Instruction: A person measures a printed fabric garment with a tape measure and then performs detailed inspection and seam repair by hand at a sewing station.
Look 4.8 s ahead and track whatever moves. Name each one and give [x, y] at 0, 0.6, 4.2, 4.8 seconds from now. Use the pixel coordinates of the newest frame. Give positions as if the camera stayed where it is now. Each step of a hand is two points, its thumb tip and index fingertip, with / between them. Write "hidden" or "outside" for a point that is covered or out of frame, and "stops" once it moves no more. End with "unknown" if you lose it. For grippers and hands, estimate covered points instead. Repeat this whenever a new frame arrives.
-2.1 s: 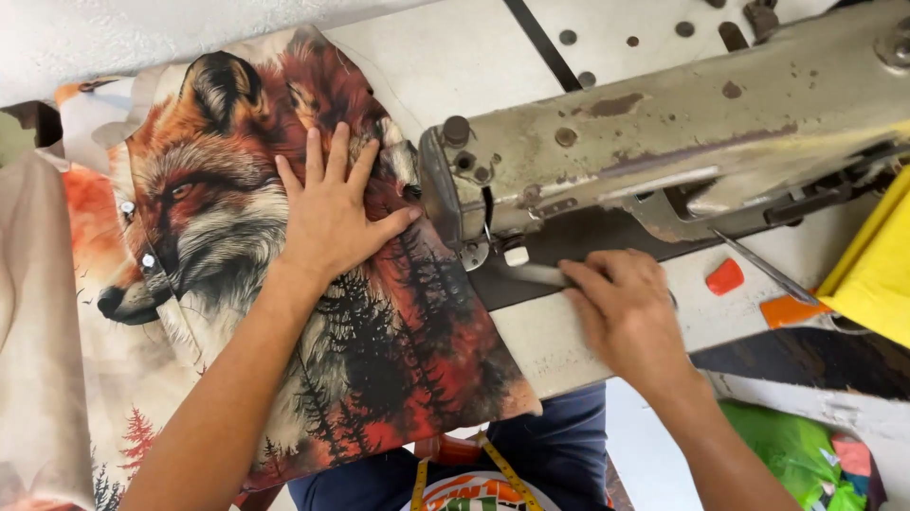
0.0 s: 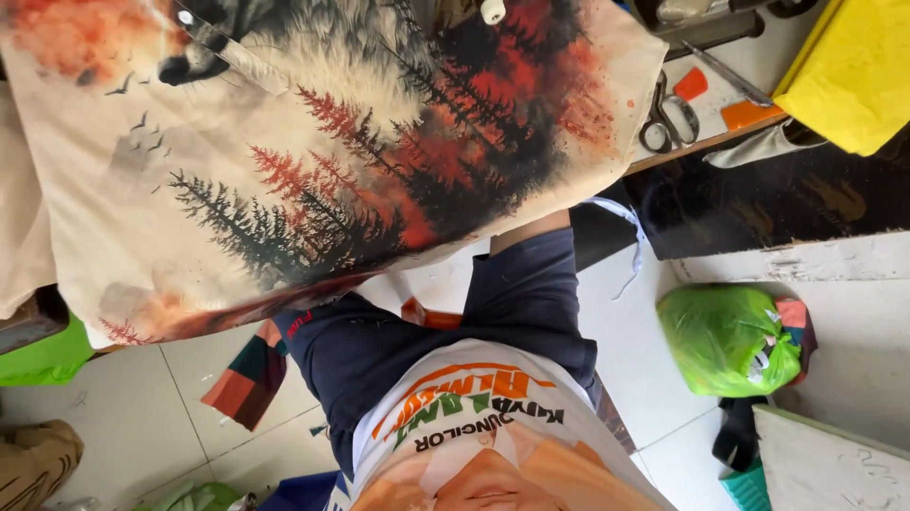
fox-print shirt: [327, 142] [334, 95] [334, 95] [324, 94]
yellow tape measure: hidden [332, 136] [287, 128] [276, 116]
left hand: [128, 342]/[135, 313] [191, 111]/[202, 110] outside [360, 129]/[343, 86]
right hand: [517, 346]/[488, 352] [396, 160]/[386, 176] [425, 194]/[396, 171] [462, 154]/[446, 121]

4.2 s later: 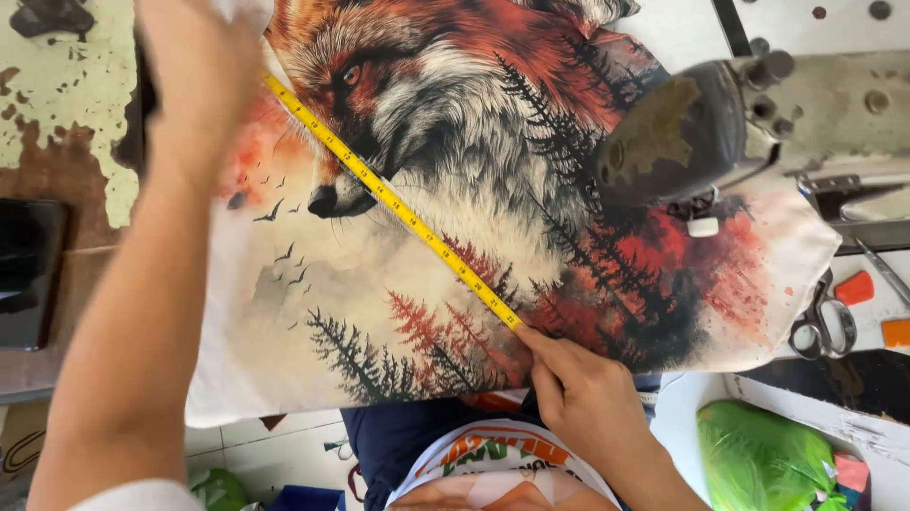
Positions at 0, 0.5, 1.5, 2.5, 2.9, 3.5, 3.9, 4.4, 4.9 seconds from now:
fox-print shirt: [469, 213] [460, 220] [399, 212] [452, 231] [452, 231] [432, 241] [348, 284] [309, 286] [373, 239]
yellow tape measure: [398, 207] [391, 195] [415, 196] [552, 435] [522, 426] stops
blue seam ripper: hidden hidden [778, 185] [778, 185] [778, 185] [703, 220] [642, 249] [548, 294] hidden
left hand: [240, 2]/outside [498, 287]/[487, 230] [374, 150]/[359, 89] [418, 438]/[411, 432] unknown
right hand: [543, 360]/[519, 329] [606, 359]/[598, 322] [586, 346]/[576, 325] [687, 481]/[671, 469] outside [737, 194]/[735, 178] [730, 175]/[733, 168] [498, 292]/[514, 271] [538, 343]/[543, 339]

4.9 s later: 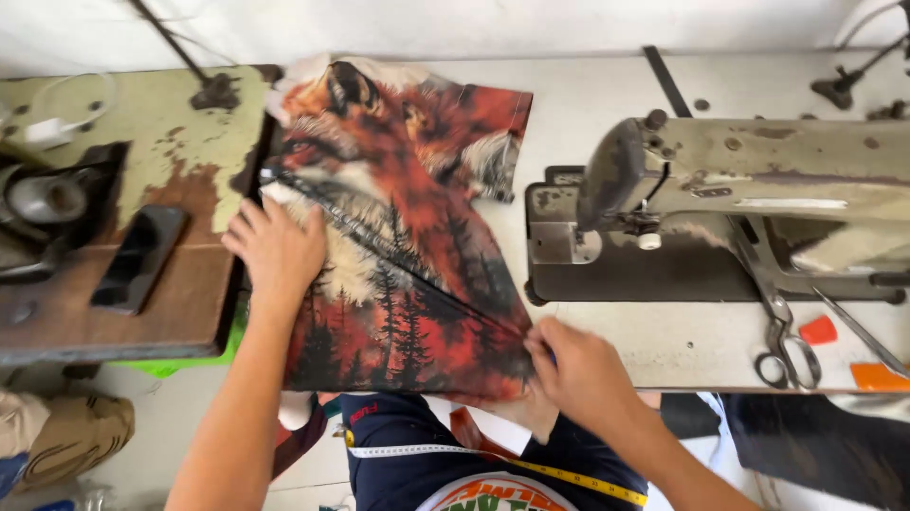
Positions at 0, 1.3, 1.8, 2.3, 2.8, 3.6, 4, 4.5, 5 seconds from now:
fox-print shirt: [405, 234] [412, 276] [416, 234] [436, 232] [445, 224] [418, 231] [423, 227] [427, 226] [430, 225]
blue seam ripper: hidden hidden [555, 342] [594, 347] [572, 327] [536, 350] [541, 343] stops
left hand: [318, 214]/[277, 198] [488, 434]/[486, 419] [494, 367]/[487, 365] [558, 399]/[529, 393] [498, 321]/[496, 327] [490, 305]/[499, 318] [491, 304]/[501, 314] [494, 305]/[503, 315] [494, 311]/[502, 319]
right hand: [528, 345]/[533, 343] [498, 376]/[497, 381] [517, 325]/[502, 339] [546, 319]/[532, 333] [548, 323]/[533, 299] [514, 332]/[499, 317] [519, 328]/[504, 312] [518, 329]/[504, 316] [513, 326]/[504, 321]

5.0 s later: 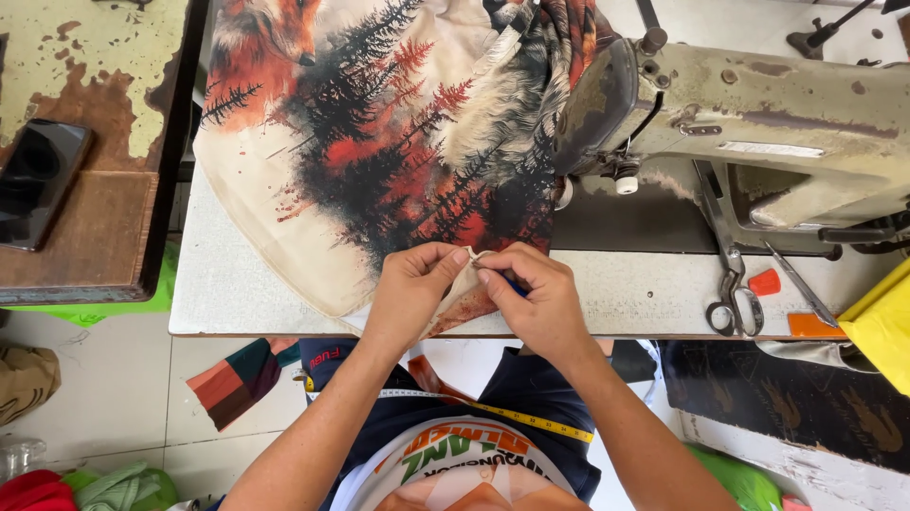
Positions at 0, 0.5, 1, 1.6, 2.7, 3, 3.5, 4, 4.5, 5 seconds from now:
blue seam ripper: [515, 282] [509, 296] [508, 291] [508, 289] [510, 286] [510, 286] [508, 286] [520, 278] [516, 300] [596, 275]
left hand: [462, 254]/[469, 264] [458, 248]/[464, 261] [458, 248]/[465, 259] [457, 249]/[465, 262] [460, 252]/[469, 263] [459, 251]/[469, 263] [463, 254]/[472, 266] [466, 258]/[474, 271] [484, 259]/[487, 273] [474, 235]/[476, 252]
right hand: [482, 270]/[473, 265] [480, 284]/[471, 283] [476, 274]/[467, 267] [478, 272]/[466, 267] [476, 274]/[465, 275] [474, 277]/[463, 279] [472, 274]/[467, 281] [482, 276]/[488, 257] [495, 293]/[487, 297] [458, 410]/[448, 408]

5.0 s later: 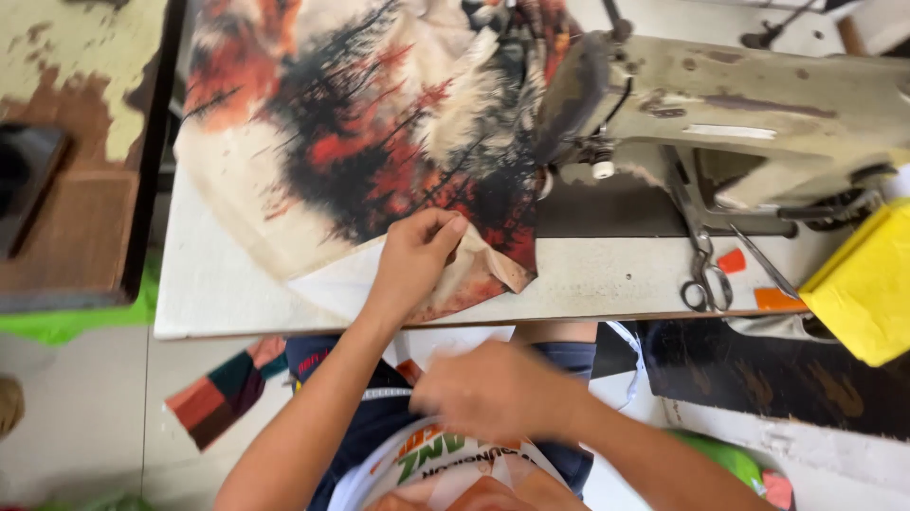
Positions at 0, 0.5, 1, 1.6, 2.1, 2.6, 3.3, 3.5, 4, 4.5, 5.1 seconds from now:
fox-print shirt: [373, 142] [379, 146] [377, 130] [373, 127] [375, 101] [367, 65] [361, 58] [359, 63] [362, 67] [368, 64] [371, 58]
blue seam ripper: [576, 258] [638, 235] stops
left hand: [460, 223]/[463, 240] [459, 248]/[466, 254] [440, 250]/[447, 254] [414, 205]/[414, 204] [295, 202]/[280, 203] [372, 117]/[383, 119] [371, 95]/[367, 81] [372, 103]/[373, 98] [381, 114]/[378, 114] [359, 109]/[361, 108] [384, 107]/[387, 102]
right hand: [457, 387]/[447, 387] [523, 279]/[529, 276] [405, 244]/[428, 236] [398, 265]/[413, 243] [316, 229]/[306, 228] [412, 113]/[405, 119] [391, 123]/[391, 117] [392, 124]/[391, 117] [392, 133]/[387, 125] [399, 132]/[393, 126] [403, 124]/[398, 119]

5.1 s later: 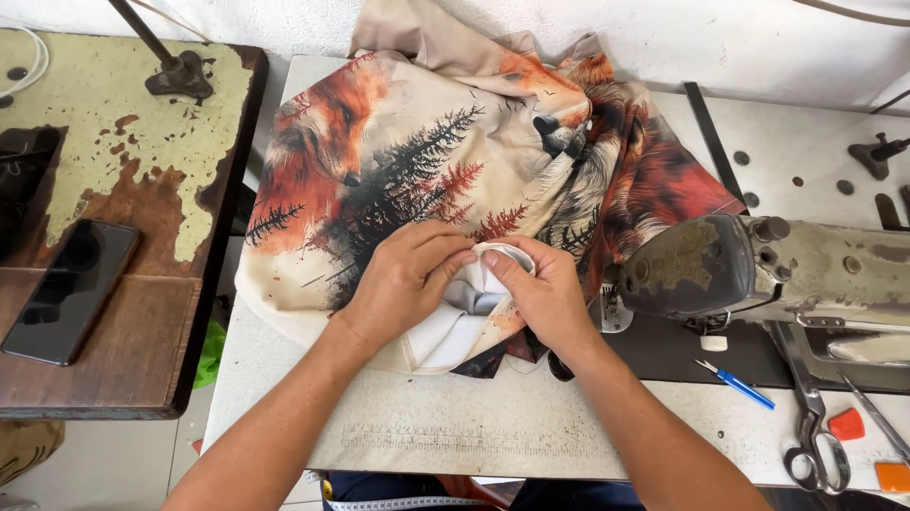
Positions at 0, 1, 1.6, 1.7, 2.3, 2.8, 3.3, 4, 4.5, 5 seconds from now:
left hand: [473, 250]/[477, 243] [464, 253]/[470, 251] [474, 257]/[472, 255] [472, 256]/[469, 256] [481, 259]/[484, 253] [483, 275]/[481, 280] [475, 273]/[477, 282] [481, 267]/[487, 249] [472, 267]/[475, 260] [470, 273]/[471, 269]
right hand: [487, 256]/[481, 248] [495, 258]/[487, 253] [477, 279]/[475, 278] [475, 284]/[474, 284] [486, 267]/[478, 255] [499, 271]/[487, 257] [482, 276]/[477, 260] [484, 267]/[479, 251] [489, 252]/[484, 249] [487, 269]/[486, 278]

